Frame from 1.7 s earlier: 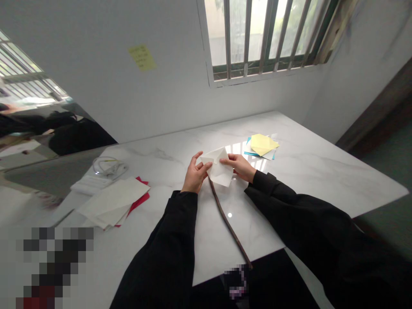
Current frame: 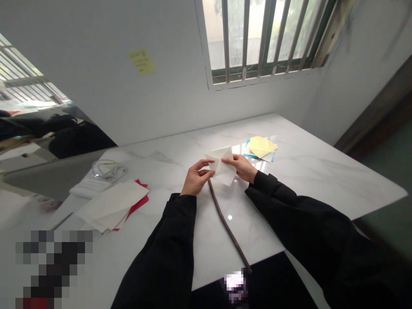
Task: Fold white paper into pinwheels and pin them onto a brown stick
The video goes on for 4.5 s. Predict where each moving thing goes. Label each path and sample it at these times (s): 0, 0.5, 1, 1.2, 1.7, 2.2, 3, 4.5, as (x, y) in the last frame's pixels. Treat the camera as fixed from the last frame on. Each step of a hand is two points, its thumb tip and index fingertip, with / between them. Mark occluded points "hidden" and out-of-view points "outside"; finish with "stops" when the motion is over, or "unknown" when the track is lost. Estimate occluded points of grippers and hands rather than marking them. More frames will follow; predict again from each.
white folded paper: (221, 166) (223, 167) (224, 163) (224, 161) (220, 162) (217, 158) (212, 170) (216, 167)
left hand: (216, 171)/(214, 161) (214, 172)/(217, 163) (221, 172)/(218, 168) (219, 169)/(215, 169) (216, 167)/(207, 156) (206, 159)/(201, 154) (208, 165)/(206, 162) (211, 163)/(212, 160)
right hand: (221, 159)/(220, 160) (220, 161)/(220, 162) (222, 159)/(222, 160) (222, 159)/(222, 161) (220, 159)/(219, 163) (219, 162)/(219, 160) (219, 170)/(217, 155) (220, 161)/(224, 165)

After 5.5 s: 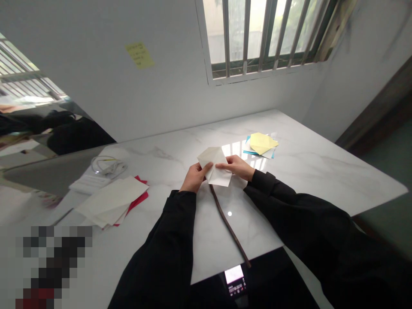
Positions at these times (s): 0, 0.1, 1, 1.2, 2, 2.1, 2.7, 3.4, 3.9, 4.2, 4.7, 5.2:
white folded paper: (215, 165) (215, 165) (216, 165) (217, 165) (217, 169) (217, 169) (217, 171) (224, 157) stops
left hand: (214, 163)/(214, 164) (214, 163)/(214, 165) (206, 157)/(207, 166) (206, 159)/(205, 160) (214, 164)/(208, 155) (213, 164)/(206, 153) (214, 165)/(207, 153) (220, 171)/(217, 162) (217, 165)/(210, 154) (214, 164)/(210, 160) (213, 166)/(209, 157) (215, 162)/(210, 163)
right hand: (215, 168)/(217, 168) (215, 168)/(217, 168) (216, 165)/(216, 167) (216, 167)/(215, 167) (214, 170)/(214, 170) (213, 170)/(215, 170) (213, 169)/(215, 171) (224, 153)/(225, 156) stops

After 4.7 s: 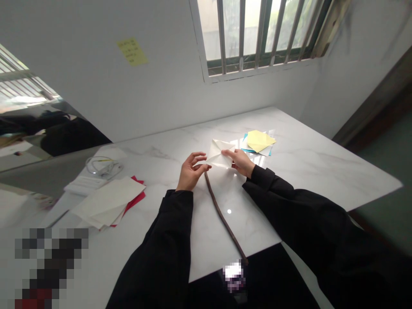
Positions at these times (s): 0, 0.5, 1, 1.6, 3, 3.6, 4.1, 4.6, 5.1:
white folded paper: (220, 154) (220, 154) (220, 155) (215, 165) (214, 168) (221, 154) stops
right hand: (221, 152)/(222, 154) (221, 152)/(221, 154) (220, 153)/(221, 156) (212, 162)/(214, 164) (211, 165)/(214, 166) (221, 152)/(222, 154) unknown

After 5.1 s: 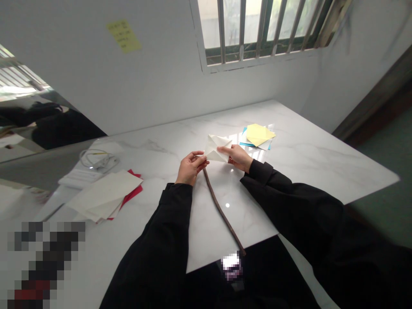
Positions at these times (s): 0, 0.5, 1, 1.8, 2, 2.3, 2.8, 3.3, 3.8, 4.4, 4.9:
white folded paper: (218, 149) (218, 149) (217, 149) (214, 155) (213, 155) (211, 154) (211, 157) (203, 157) (205, 157) (224, 169) (227, 167)
left hand: (208, 156)/(203, 154) (209, 157)/(203, 154) (209, 156)/(204, 155) (213, 157)/(212, 152) (211, 157)/(211, 151) (209, 156)/(209, 151) (208, 152)/(208, 151) (200, 154)/(187, 143) (203, 157)/(193, 146) (217, 170)/(222, 163) (220, 184)/(220, 179)
right hand: (215, 148)/(219, 151) (216, 149)/(219, 152) (215, 149)/(219, 152) (212, 155)/(215, 156) (212, 150)/(215, 157) (211, 154)/(213, 156) (210, 160)/(212, 161) (209, 165)/(206, 156) (215, 153)/(213, 143) (236, 175)/(236, 176) (235, 176)/(237, 179)

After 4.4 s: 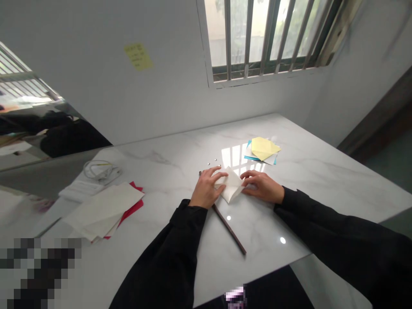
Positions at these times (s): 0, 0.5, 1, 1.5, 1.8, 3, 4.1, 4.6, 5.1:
left hand: (223, 185)/(228, 177) (226, 200)/(226, 194) (225, 195)/(224, 197) (226, 183)/(226, 175) (225, 180)/(229, 171) (229, 187)/(231, 182) (230, 190)/(230, 188) (234, 191)/(237, 189) (243, 220)/(246, 197)
right hand: (243, 191)/(242, 191) (242, 192)/(243, 195) (245, 192)/(244, 189) (245, 192)/(245, 190) (245, 191)/(245, 189) (242, 187)/(238, 183) (240, 185)/(237, 186) stops

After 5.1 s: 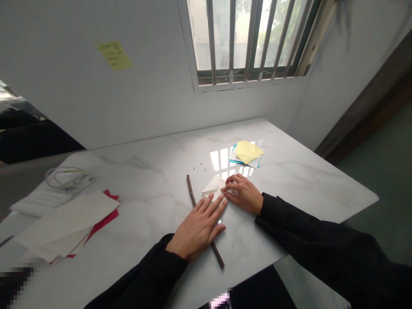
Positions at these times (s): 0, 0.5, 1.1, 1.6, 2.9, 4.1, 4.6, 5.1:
brown stick: (203, 223) (199, 227) (201, 223) (201, 222) (192, 235) stops
left hand: (226, 226)/(231, 203) (221, 225)/(225, 207) (223, 208)/(220, 189) (222, 208)/(220, 187) (218, 222)/(222, 200) stops
right hand: (224, 192)/(223, 193) (225, 192)/(224, 194) (227, 193)/(221, 186) (228, 191)/(222, 188) (228, 193)/(219, 193) (220, 191)/(214, 179) (223, 186)/(216, 176) (225, 180)/(219, 178)

